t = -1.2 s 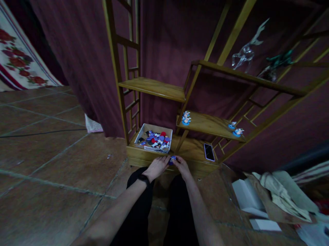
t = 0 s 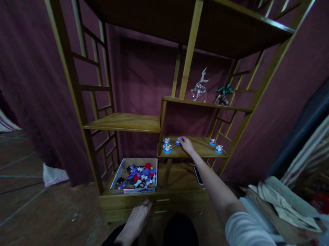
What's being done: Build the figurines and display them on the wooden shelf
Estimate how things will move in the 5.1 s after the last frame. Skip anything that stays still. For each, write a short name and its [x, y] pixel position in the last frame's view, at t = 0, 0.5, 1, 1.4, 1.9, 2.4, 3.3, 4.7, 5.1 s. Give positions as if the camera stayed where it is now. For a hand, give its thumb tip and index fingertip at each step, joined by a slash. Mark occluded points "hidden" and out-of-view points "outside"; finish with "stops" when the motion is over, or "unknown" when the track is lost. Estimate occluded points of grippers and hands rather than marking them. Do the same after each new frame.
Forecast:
right hand: [179, 140]/[179, 138] [178, 142]/[178, 140] [179, 143]/[178, 140] [178, 143]/[177, 141] [182, 146]/[181, 141] [149, 174]/[146, 174] [149, 167]/[151, 164] stops

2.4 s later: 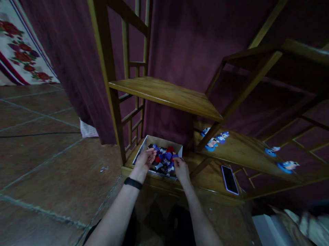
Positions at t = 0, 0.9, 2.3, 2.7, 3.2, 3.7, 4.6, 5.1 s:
left hand: [153, 152]/[154, 149] [160, 150]/[161, 149] [174, 156]/[174, 152] [174, 155]/[173, 150] [168, 150]/[170, 151] [169, 151]/[170, 151] stops
right hand: [175, 163]/[171, 161] [176, 154]/[177, 151] stops

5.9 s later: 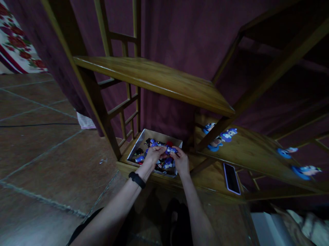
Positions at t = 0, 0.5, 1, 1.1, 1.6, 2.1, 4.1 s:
left hand: [168, 148]/[167, 150] [170, 149]/[169, 152] [168, 151]/[166, 154] [168, 151]/[166, 154] [169, 152]/[168, 151] [172, 154]/[169, 152] [166, 160]/[174, 154]

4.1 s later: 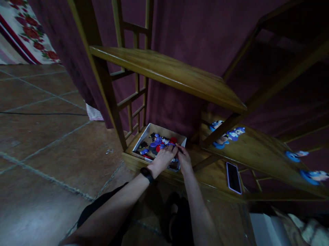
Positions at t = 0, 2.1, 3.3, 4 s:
left hand: [170, 154]/[178, 149] [173, 146]/[173, 147] stops

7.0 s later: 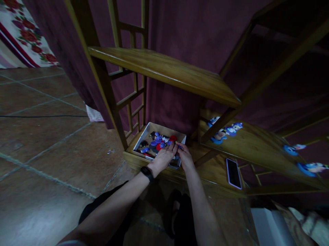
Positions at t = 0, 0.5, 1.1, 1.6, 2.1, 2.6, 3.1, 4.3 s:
purple and white figurine: [178, 146] [176, 148] [175, 147] [174, 147] [175, 148] [171, 146] stops
left hand: [170, 153]/[178, 145] [167, 157]/[175, 149] [167, 156]/[174, 146] [168, 156]/[174, 148] [167, 157]/[175, 148] [170, 150]/[169, 146] [170, 149]/[168, 147] [166, 147]/[165, 146]

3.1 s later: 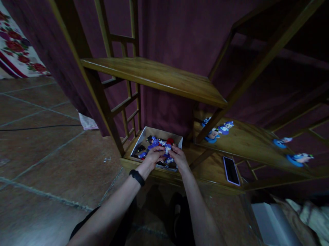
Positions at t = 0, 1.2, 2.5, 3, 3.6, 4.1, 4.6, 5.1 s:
purple and white figurine: [168, 149] [166, 149] [167, 148] [167, 149] [168, 149] [169, 149] [169, 152] [175, 165]
round purple figurine base: [167, 154] [164, 155] [165, 153] [165, 155] [166, 155] [167, 154] [168, 157] [172, 170]
left hand: [167, 151]/[165, 150] [163, 150]/[162, 149] [164, 153]/[161, 147] [165, 151]/[163, 150] [166, 151]/[164, 150] [172, 157]/[171, 152] [172, 159]/[170, 153] [177, 175]/[171, 166]
right hand: [169, 150]/[169, 146] [167, 152]/[166, 149] [166, 152]/[165, 146] [168, 152]/[166, 149] [169, 151]/[168, 147] [171, 150]/[171, 146] [171, 153]/[171, 147] [179, 169]/[176, 164]

